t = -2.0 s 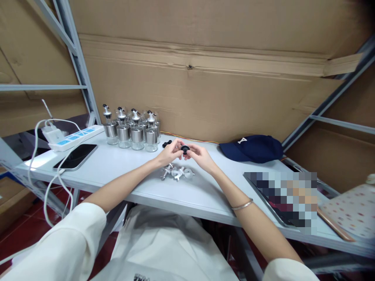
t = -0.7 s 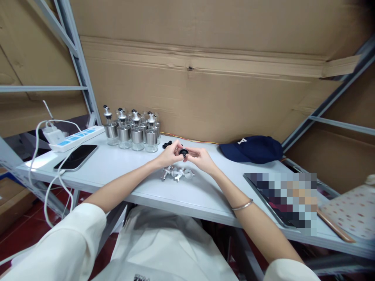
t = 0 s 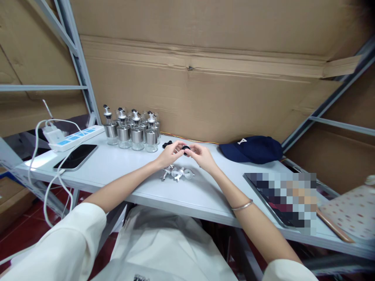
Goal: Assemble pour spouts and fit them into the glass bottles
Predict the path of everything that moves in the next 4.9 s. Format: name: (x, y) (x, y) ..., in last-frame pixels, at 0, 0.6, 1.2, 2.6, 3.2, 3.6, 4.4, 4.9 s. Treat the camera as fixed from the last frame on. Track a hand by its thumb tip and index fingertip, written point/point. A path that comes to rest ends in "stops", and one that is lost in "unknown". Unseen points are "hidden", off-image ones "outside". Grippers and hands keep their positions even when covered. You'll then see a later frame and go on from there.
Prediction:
small black spout lever: hidden hidden hidden (200, 156) (201, 156) (196, 143) (191, 146) (191, 147)
left hand: (185, 152)/(186, 146) (188, 153)/(185, 147) (188, 154)/(187, 143) (188, 159)/(190, 150) (187, 161)/(191, 152) (187, 161)/(187, 140) (187, 162)/(188, 143) (187, 165)/(192, 146)
right hand: (185, 150)/(184, 150) (187, 150)/(186, 148) (186, 151)/(188, 149) (207, 158)/(202, 158) (206, 158)/(203, 158) (199, 147)/(198, 147) (192, 148)/(190, 149) (192, 147)/(190, 148)

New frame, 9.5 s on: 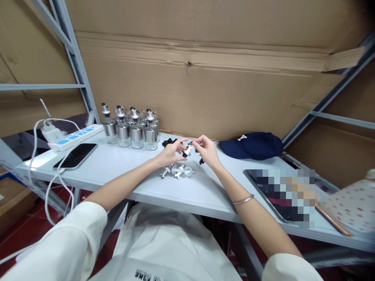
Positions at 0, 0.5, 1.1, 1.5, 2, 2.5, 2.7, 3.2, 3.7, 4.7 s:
silver pour spout with black stopper: (187, 151) (187, 151) (185, 144) (185, 145) (187, 143) (198, 140) (200, 137) (202, 136) (204, 135) (208, 134)
small black spout lever: (190, 144) (189, 145) (186, 139) (186, 139) (189, 137) (200, 134) (202, 133) (203, 132) (205, 131) (209, 130)
left hand: (187, 161)/(189, 141) (187, 161)/(191, 142) (186, 155)/(185, 136) (186, 156)/(186, 137) (187, 154)/(188, 135) (179, 137)/(181, 129) (153, 97)/(154, 98) (155, 115)/(151, 116) (160, 121)/(152, 123) (161, 89)/(154, 91)
right hand: (192, 142)/(196, 144) (191, 143)/(194, 146) (187, 149)/(186, 139) (187, 151)/(187, 142) (186, 147)/(189, 138) (193, 139)/(194, 134) (195, 137)/(196, 132) (196, 136)/(198, 132) (198, 135)/(199, 132) (202, 134)/(204, 131)

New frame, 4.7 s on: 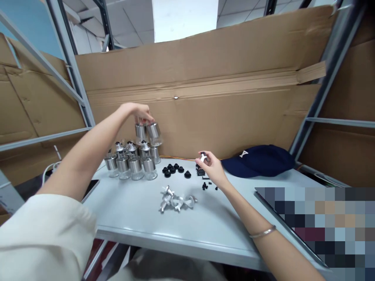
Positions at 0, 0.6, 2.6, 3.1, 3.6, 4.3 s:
silver pour spout with black stopper: (203, 158) (200, 159) (197, 163) stops
glass bottle with steel sleeve: (154, 134) (139, 165) (143, 170) stops
glass bottle with steel sleeve: (141, 133) (122, 161) (134, 167) stops
left hand: (154, 122)/(149, 124) (137, 147)/(129, 147) (132, 151)/(128, 151) unknown
right hand: (196, 159)/(199, 155) (194, 161)/(197, 156) (190, 166)/(193, 161) stops

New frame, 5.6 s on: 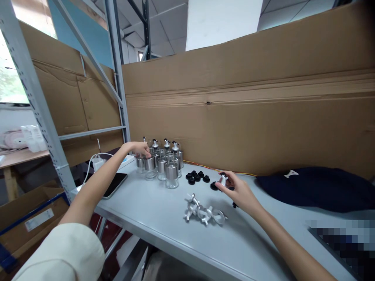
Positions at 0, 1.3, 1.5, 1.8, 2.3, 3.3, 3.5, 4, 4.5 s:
silver pour spout with black stopper: (223, 180) (223, 179) (223, 179) (224, 179) (234, 175) (228, 190) (229, 193) (231, 198) (233, 203)
glass bottle with steel sleeve: (172, 174) (172, 174) (172, 174) (174, 170) (189, 172) (225, 228) (225, 231) (225, 233) (226, 234)
left hand: (151, 158)/(147, 159) (177, 164)/(175, 149) (176, 163)/(175, 150) (174, 158)/(173, 151) (179, 155)/(178, 152) (229, 210)/(221, 189) (227, 211)/(222, 188) (229, 211)/(227, 191) (241, 218)/(229, 195)
right hand: (217, 182)/(219, 177) (216, 182)/(219, 175) (216, 182)/(219, 175) (216, 182)/(219, 176) (226, 174)/(229, 167) (235, 203)/(219, 194) (226, 205)/(219, 196) (226, 209)/(230, 199) (225, 209)/(233, 204)

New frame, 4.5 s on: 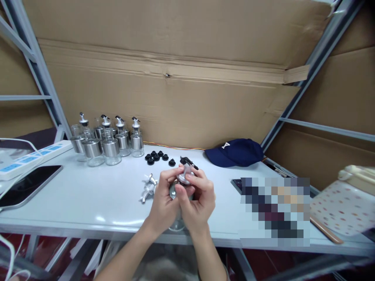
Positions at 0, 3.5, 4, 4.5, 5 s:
silver pour spout with black stopper: (185, 176) (127, 130) stops
glass bottle with steel sleeve: (177, 209) (130, 150) stops
bare silver pour spout: hidden hidden (176, 184) (181, 173) (181, 171)
tiny black spout cap: hidden (199, 175) (199, 175) (198, 173) (194, 168)
left hand: (190, 190)/(182, 171) (185, 184)/(189, 176) (175, 195)/(179, 186) (179, 182)/(182, 177) (181, 182)/(185, 175)

